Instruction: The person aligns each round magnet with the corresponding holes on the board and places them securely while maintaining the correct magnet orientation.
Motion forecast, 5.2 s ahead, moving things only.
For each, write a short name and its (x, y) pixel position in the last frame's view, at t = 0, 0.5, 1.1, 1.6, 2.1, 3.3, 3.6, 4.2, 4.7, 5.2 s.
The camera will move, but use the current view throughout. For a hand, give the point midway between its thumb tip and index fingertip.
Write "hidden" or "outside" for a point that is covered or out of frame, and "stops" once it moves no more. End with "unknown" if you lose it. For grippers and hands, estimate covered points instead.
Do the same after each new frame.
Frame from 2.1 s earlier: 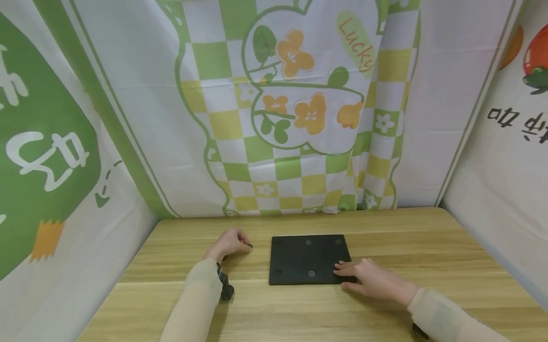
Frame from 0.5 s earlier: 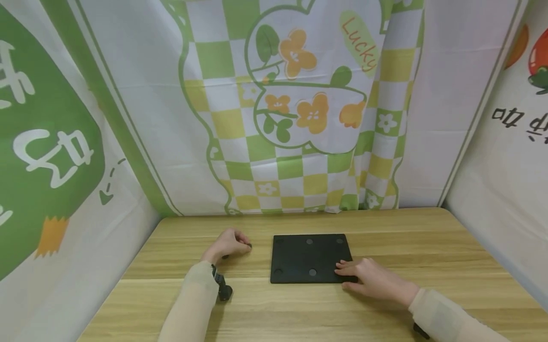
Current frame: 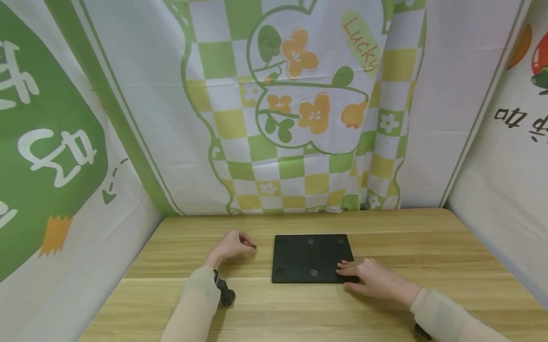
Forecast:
round dark gray magnet: (254, 247) (259, 247) (265, 248) (271, 249) (275, 253) (279, 264) (279, 266) stops
left hand: (247, 246) (252, 247) (259, 248) (264, 249) (268, 253) (272, 263) (272, 265) stops

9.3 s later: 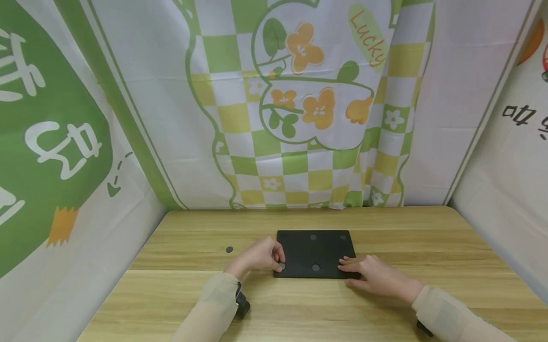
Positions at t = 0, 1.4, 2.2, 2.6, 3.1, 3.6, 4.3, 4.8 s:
left hand: (275, 264) (253, 249) (234, 245) (229, 245) (225, 246) stops

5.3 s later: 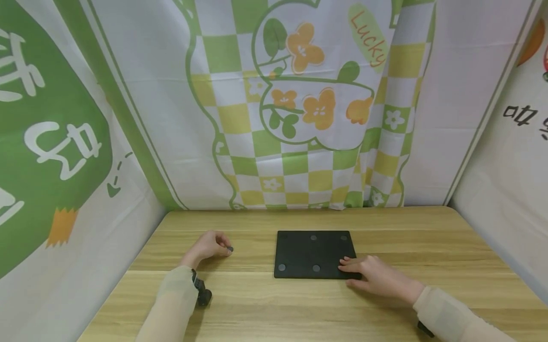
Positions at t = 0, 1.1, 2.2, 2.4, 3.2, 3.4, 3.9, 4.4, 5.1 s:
round dark gray magnet: (230, 249) (233, 249) (238, 246) (241, 244) (249, 240) (251, 239) (255, 238) (259, 236) (267, 235)
left hand: (224, 248) (225, 248) (231, 245) (234, 243) (243, 239) (245, 239) (247, 238) (253, 235) (260, 234)

